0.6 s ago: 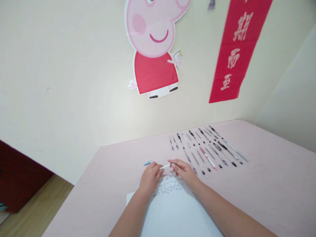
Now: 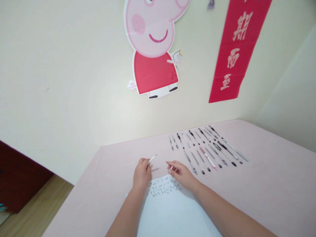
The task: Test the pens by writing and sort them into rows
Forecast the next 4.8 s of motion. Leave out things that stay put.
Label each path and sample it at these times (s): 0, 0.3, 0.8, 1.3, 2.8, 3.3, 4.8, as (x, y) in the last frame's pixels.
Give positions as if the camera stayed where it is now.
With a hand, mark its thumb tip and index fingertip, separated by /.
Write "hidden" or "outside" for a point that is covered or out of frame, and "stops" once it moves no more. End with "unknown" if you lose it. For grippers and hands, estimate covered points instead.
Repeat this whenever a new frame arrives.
white pen: (152, 159) (145, 159) (150, 160) (150, 160) (159, 165) (161, 163) (166, 166)
left hand: (149, 165)/(153, 163) (144, 163)/(146, 163) (146, 165)/(151, 161) (146, 165)/(149, 164) (167, 169)/(166, 173) (161, 166)/(162, 166) (162, 169)/(164, 169)
right hand: (168, 171)/(164, 164) (169, 170)/(164, 164) (170, 170)/(164, 164) (169, 170)/(164, 164) (168, 171)/(166, 172) (173, 163)/(172, 164) (172, 166)/(170, 166)

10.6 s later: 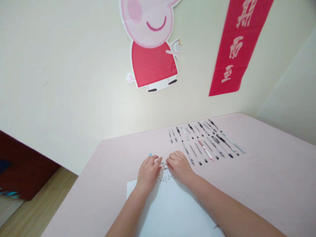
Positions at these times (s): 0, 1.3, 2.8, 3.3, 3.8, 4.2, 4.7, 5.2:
white pen: (164, 164) (183, 169) (185, 172) (185, 179) stops
left hand: (159, 166)/(162, 159) (152, 177)/(156, 175) (148, 175)/(150, 170) (149, 176)/(154, 170) (152, 182)/(163, 180) stops
right hand: (167, 162)/(168, 166) (172, 176)/(171, 177) (175, 179)/(174, 180) (176, 185)/(175, 186) (176, 183)/(174, 186) (176, 183)/(175, 186) stops

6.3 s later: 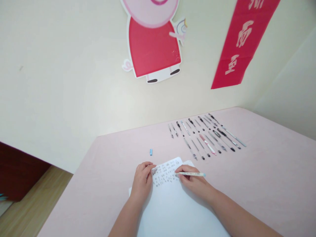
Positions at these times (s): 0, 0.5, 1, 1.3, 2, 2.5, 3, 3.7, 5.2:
white pen: (191, 174) (192, 173) (195, 174) (197, 177) (195, 176) (197, 172) (192, 168) (187, 166) (185, 150)
blue pen cap: (151, 152) (151, 152) (151, 152) (151, 152) (151, 150) (161, 154) (165, 157) (167, 158) (180, 145)
left hand: (149, 171)/(156, 167) (150, 171)/(156, 167) (152, 170)/(156, 167) (152, 159)/(155, 156) (150, 151)/(152, 150) (163, 154)/(161, 149) (165, 157)/(163, 152) (167, 158)/(165, 156) (169, 162)/(169, 157)
right hand: (180, 175)/(176, 174) (180, 173)/(178, 173) (181, 171)/(178, 174) (184, 175)/(180, 177) (183, 169)/(175, 165) (183, 166)/(181, 167) (185, 167)/(179, 164) (183, 169)/(179, 166) (186, 159)/(181, 152)

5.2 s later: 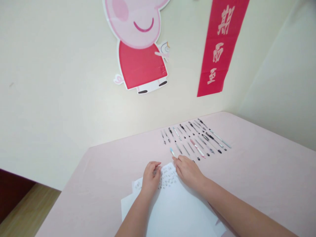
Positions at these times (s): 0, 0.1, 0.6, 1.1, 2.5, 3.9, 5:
clear gray gel pen: (163, 138) (163, 138) (163, 138) (163, 138) (163, 138) (161, 134) (108, 150)
left hand: (161, 169)/(161, 164) (161, 169)/(162, 165) (161, 169)/(162, 165) (160, 169)/(163, 166) (161, 171)/(164, 167) (162, 142)/(165, 144) (105, 161)/(107, 158)
right hand: (177, 165)/(172, 158) (178, 163)/(172, 156) (179, 160)/(174, 153) (163, 181)/(157, 172) (177, 168)/(170, 164) (167, 172)/(165, 175) (167, 171)/(165, 175)

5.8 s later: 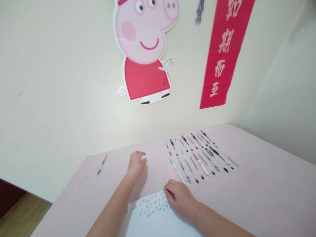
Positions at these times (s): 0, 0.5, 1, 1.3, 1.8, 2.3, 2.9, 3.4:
clear gray gel pen: (168, 148) (168, 146) (156, 147) (138, 154) (111, 160) (112, 157) (110, 164) (110, 164)
black-capped gel pen: (174, 147) (174, 147) (174, 147) (174, 147) (174, 147) (174, 147) (174, 146) (157, 147)
left hand: (144, 158)/(145, 155) (172, 153)/(172, 152) (155, 153)/(156, 154) (134, 162)/(136, 162) (108, 169)/(110, 167) (114, 164)/(114, 162) (181, 157)/(180, 154) (160, 154)/(157, 157)

